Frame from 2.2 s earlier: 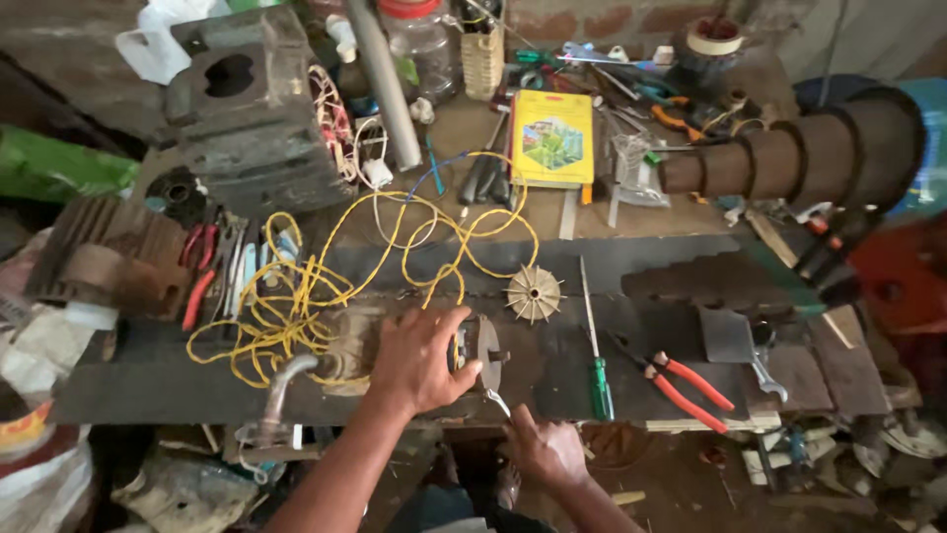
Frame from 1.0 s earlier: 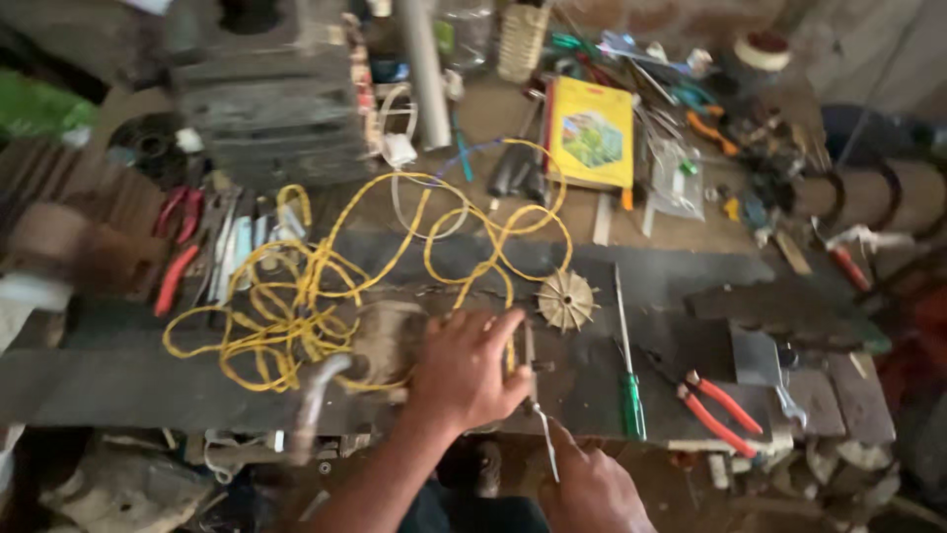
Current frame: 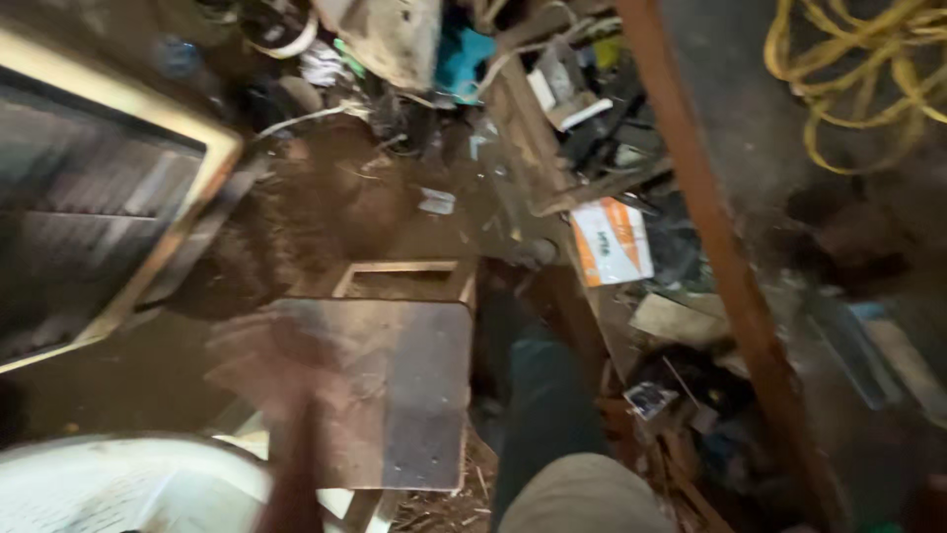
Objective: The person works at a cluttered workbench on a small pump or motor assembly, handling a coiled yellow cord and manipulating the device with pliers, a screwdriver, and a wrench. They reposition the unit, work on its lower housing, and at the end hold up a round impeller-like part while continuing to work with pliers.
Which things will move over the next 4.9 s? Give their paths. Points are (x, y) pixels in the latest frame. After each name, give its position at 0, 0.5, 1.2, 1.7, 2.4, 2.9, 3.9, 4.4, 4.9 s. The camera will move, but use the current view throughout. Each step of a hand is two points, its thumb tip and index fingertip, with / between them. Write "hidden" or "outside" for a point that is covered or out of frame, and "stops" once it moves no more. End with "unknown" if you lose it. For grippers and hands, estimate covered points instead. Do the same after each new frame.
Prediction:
slim silver ring wrench: (832, 477) (788, 467) (702, 406) (775, 412) (759, 414) (711, 386) (708, 421) (692, 387) (689, 376)
left hand: (336, 325)/(270, 297) outside outside outside outside outside outside outside outside
right hand: (881, 442)/(925, 433) (778, 431)/(814, 430) (685, 389)/(694, 407) (758, 412)/(788, 423) (780, 405)/(806, 419) (681, 362)/(708, 368) (663, 405)/(704, 416) (625, 381)/(704, 397) (624, 360)/(693, 370)

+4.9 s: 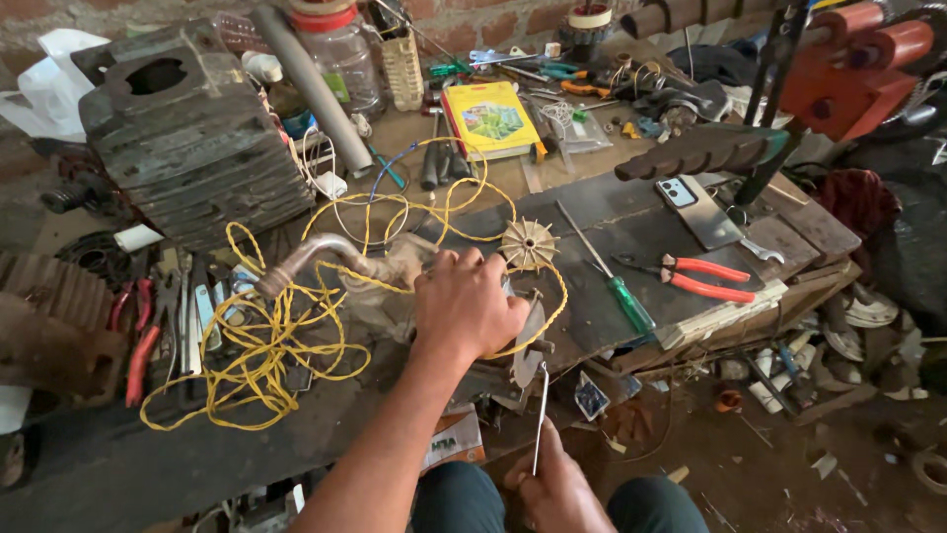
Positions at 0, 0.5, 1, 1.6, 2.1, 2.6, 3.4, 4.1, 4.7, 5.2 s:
small metal pump motor with bent pipe: (436, 301) (439, 302) (446, 304) (464, 304) (468, 303) (456, 304) (450, 306) (451, 304) stops
slim silver ring wrench: (540, 420) (537, 430) (573, 384) (612, 392) (541, 457) (572, 429) (561, 416) (599, 393) (561, 345) (565, 341)
left hand: (511, 298)/(491, 276) (511, 316)/(497, 291) (510, 334)/(506, 305) (532, 317)/(520, 292) (527, 287)/(500, 284) (532, 273)/(511, 276) (527, 281)/(498, 281) (522, 282)/(499, 288) stops
right hand: (529, 482)/(535, 414) (517, 474)/(539, 418) (591, 369)/(602, 363) (594, 456)/(600, 443) (538, 515)/(548, 442) (562, 492)/(574, 425) (558, 485)/(576, 424) (580, 427)/(599, 388) (559, 390)/(578, 327) (557, 390)/(576, 324)

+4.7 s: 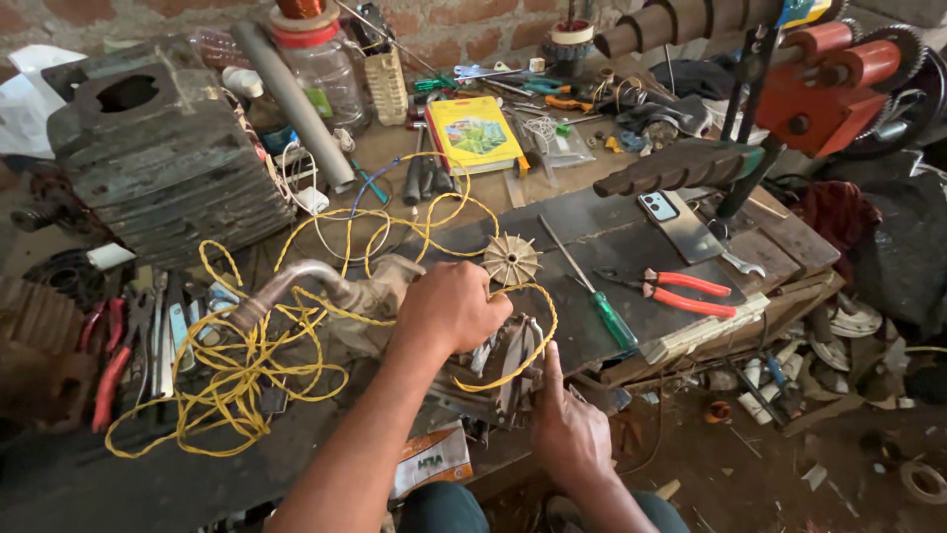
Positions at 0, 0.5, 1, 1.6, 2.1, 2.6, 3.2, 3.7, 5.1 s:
small metal pump motor with bent pipe: (435, 321) (435, 322) (412, 340) (416, 333) (450, 319) stops
slim silver ring wrench: (543, 363) (547, 359) (527, 379) (562, 269) (669, 318) (625, 408) (560, 377) (544, 376) (546, 329)
left hand: (500, 299)/(478, 307) (499, 305)/(481, 309) (459, 330)/(441, 322) (471, 328)/(456, 324) (533, 305)/(497, 312) (436, 283)/(463, 222) (499, 279)/(498, 285) (511, 300)/(498, 312) (502, 301)/(489, 312)
right hand: (542, 409)/(560, 344) (540, 408)/(558, 341) (529, 430)/(541, 369) (594, 228)/(585, 216) (725, 327)/(720, 317) (583, 442)/(579, 431) (572, 446)/(575, 380) (536, 448)/(562, 385) (541, 341)/(557, 351)

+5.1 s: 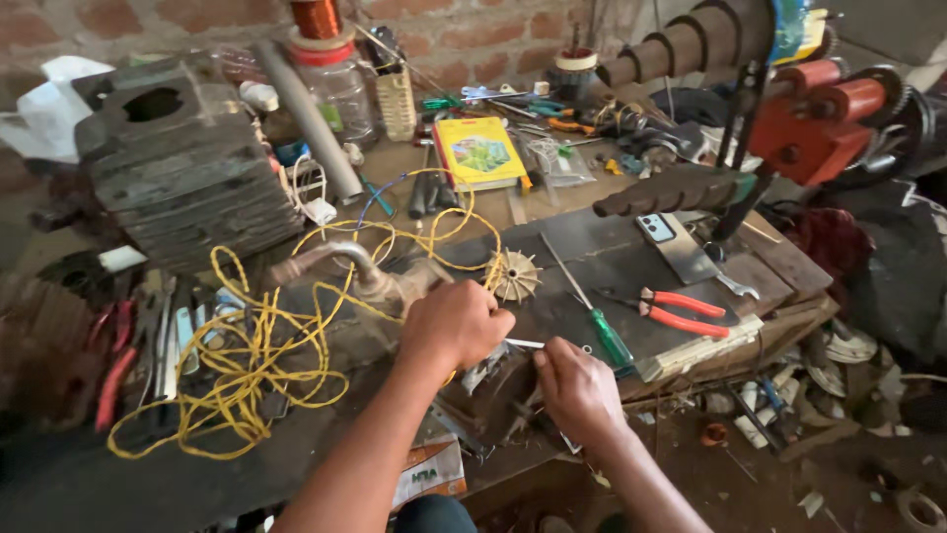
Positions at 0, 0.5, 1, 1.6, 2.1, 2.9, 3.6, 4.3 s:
right hand: (538, 358)/(554, 367) (545, 368)/(553, 360) (535, 366)/(548, 362) (538, 366)/(545, 361) (539, 348)/(549, 362) (541, 349)/(553, 366) (578, 328)/(579, 320) (533, 429)/(546, 445)

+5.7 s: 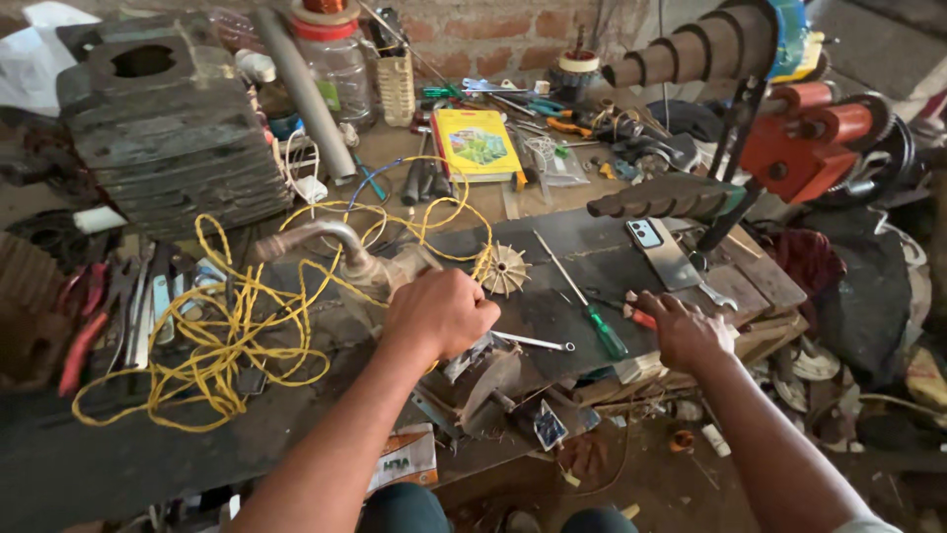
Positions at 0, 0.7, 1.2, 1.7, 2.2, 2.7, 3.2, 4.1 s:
orange-red handled combination pliers: (644, 315) (616, 456) (549, 493) (563, 475) (576, 460) (559, 483) (552, 466) (627, 319)
right hand: (664, 333)/(638, 290) (627, 495)/(609, 466) outside/(555, 517) (650, 514)/(591, 503) outside/(612, 473) (650, 523)/(565, 468) outside/(568, 482) (597, 354)/(602, 352)

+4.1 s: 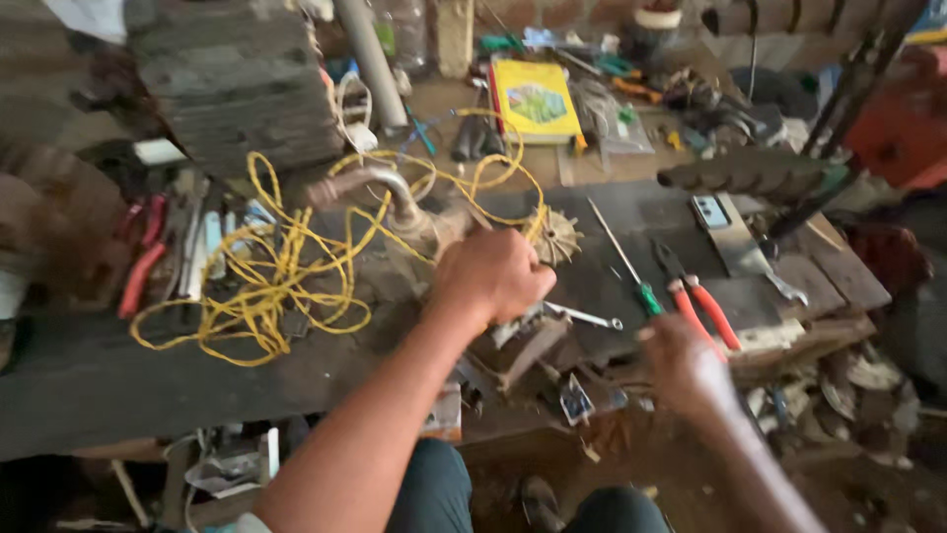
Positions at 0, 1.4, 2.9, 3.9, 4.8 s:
right hand: (646, 335)/(651, 333) (540, 390)/(544, 386) (541, 390)/(549, 394) (539, 396)/(546, 393) (535, 395)/(544, 393)

